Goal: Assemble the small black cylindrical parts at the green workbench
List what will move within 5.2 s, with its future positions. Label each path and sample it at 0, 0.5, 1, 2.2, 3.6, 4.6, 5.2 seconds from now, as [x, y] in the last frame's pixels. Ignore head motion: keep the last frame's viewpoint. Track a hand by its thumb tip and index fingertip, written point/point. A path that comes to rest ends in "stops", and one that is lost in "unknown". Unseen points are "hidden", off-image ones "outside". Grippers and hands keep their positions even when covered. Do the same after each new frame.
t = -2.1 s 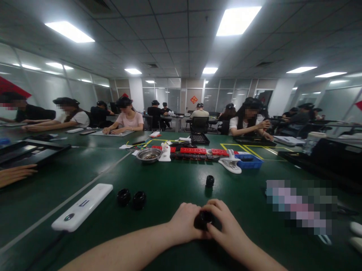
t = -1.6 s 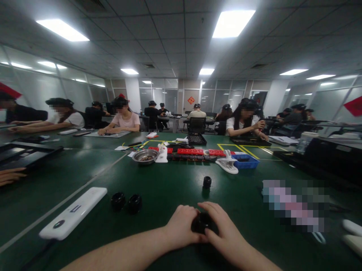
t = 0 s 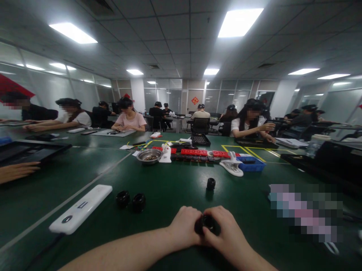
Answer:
right hand: [208, 229]/[204, 219] [206, 229]/[202, 219] [207, 229]/[202, 215] [209, 228]/[203, 218] [207, 229]/[206, 219] [211, 232]/[203, 217] [209, 227]/[204, 210]

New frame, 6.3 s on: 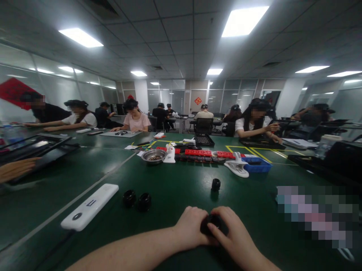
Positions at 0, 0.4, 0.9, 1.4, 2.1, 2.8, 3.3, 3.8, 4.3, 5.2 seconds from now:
right hand: [213, 226]/[210, 219] [213, 227]/[211, 217] [213, 227]/[210, 217] [214, 230]/[208, 218] [215, 225]/[213, 208] [215, 228]/[210, 218] [216, 234]/[208, 220] [216, 228]/[210, 218] [215, 230]/[210, 210] [222, 219]/[222, 202]

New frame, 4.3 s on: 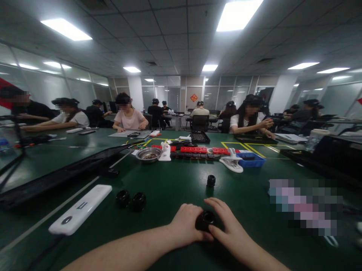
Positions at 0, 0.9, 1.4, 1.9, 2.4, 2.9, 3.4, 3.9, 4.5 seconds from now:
right hand: [210, 224]/[205, 206] [216, 214]/[217, 197] unknown

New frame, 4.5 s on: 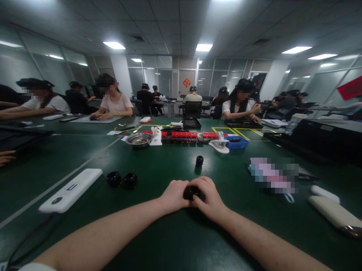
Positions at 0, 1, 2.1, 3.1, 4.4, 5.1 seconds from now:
right hand: [194, 195]/[190, 188] [197, 193]/[191, 185] [197, 193]/[194, 177] [194, 192]/[195, 181] [194, 192]/[196, 182] [195, 192]/[191, 184]

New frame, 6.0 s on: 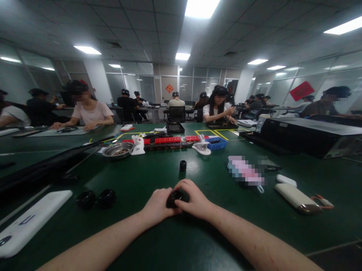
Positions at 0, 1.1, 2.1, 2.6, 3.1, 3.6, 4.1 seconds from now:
right hand: [178, 203]/[175, 193] [180, 201]/[173, 191] [179, 202]/[174, 185] [179, 200]/[174, 186] [178, 198]/[175, 184] [180, 200]/[174, 183] [179, 197]/[177, 183]

